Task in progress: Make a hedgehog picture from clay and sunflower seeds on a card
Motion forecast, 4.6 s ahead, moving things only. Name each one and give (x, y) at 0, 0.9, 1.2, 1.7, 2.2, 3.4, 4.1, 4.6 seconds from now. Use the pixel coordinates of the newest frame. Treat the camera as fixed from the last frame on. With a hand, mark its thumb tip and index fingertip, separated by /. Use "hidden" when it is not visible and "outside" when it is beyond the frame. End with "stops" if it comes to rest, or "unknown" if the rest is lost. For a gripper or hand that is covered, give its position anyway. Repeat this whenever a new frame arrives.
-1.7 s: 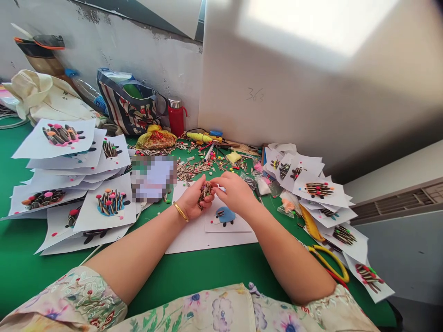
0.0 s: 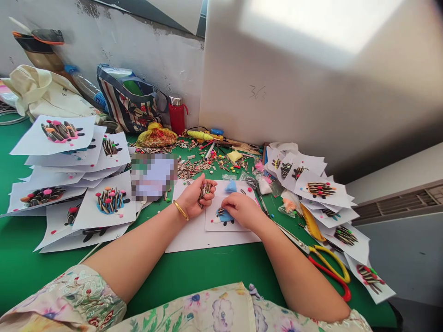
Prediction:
right hand: (228, 205)/(222, 208) (222, 200)/(218, 198) (204, 195)/(207, 191) (218, 185)/(216, 190) (233, 204)/(229, 203) (227, 205)/(222, 207) (219, 190)/(213, 191) (209, 185)/(207, 186)

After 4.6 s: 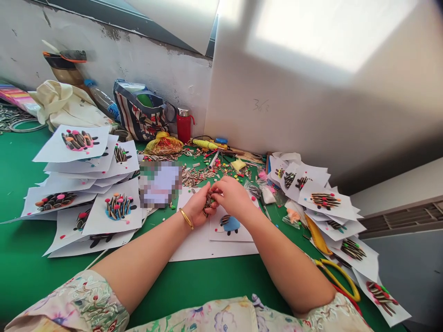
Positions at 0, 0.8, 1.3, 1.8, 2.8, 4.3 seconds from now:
right hand: (214, 193)/(212, 194) (219, 186)/(216, 184) (227, 178)/(225, 182) (220, 183)/(218, 184) (233, 224)/(229, 226) (224, 196)/(221, 195)

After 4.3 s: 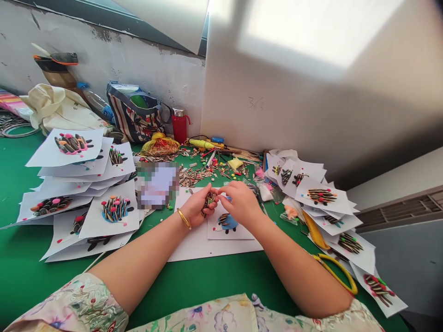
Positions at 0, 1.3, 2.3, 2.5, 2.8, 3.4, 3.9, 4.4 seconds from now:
right hand: (221, 195)/(218, 195) (222, 192)/(221, 192) (233, 219)/(231, 221) (232, 219)/(230, 222) (232, 220)/(229, 221) (225, 198)/(221, 197) (217, 191)/(216, 195) (224, 192)/(222, 197)

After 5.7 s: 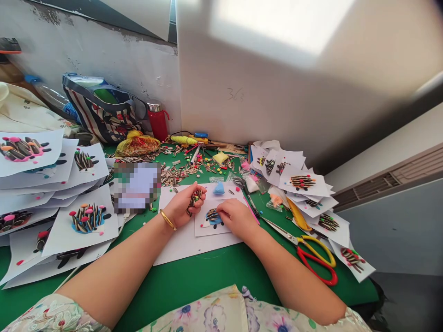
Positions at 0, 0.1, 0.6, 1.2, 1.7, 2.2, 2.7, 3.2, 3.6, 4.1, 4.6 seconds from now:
left hand: (199, 184)/(205, 191) (199, 184)/(205, 191) (199, 183)/(205, 191) (196, 182)/(202, 190) (196, 181)/(195, 192) (194, 182)/(198, 189) stops
right hand: (220, 212)/(216, 214) (219, 212)/(215, 213) (219, 213)/(214, 215) (212, 210)/(207, 208) (191, 202)/(192, 203) (207, 179)/(203, 178) (236, 188)/(231, 188) (226, 209)/(222, 210) (222, 211)/(218, 212) (220, 211)/(216, 213) (219, 203)/(214, 204)

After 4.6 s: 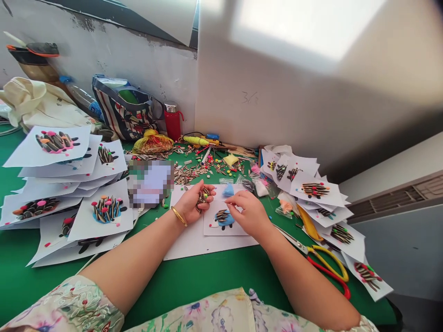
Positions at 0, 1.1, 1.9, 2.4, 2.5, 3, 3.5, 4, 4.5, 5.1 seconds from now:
left hand: (204, 180)/(212, 186) (195, 181)/(202, 181) stops
right hand: (230, 204)/(225, 204) (219, 191)/(213, 190) (233, 210)/(228, 209) (231, 211)/(227, 212) (230, 211)/(226, 212) (231, 211)/(225, 212) (206, 200)/(204, 202) (214, 195)/(210, 196) (203, 201)/(200, 200) (235, 218)/(228, 215)

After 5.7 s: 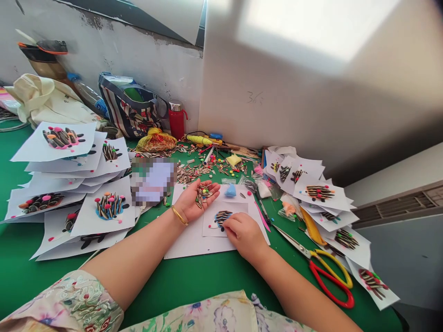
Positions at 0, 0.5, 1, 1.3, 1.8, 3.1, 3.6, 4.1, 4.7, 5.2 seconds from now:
right hand: (228, 225)/(223, 228) (226, 225)/(222, 228) (210, 206)/(207, 206) (204, 198)/(203, 201) (238, 214)/(236, 214) (233, 224)/(230, 226) (234, 224)/(230, 224) (203, 198)/(201, 197) (240, 214)/(235, 212) (236, 221)/(230, 221)

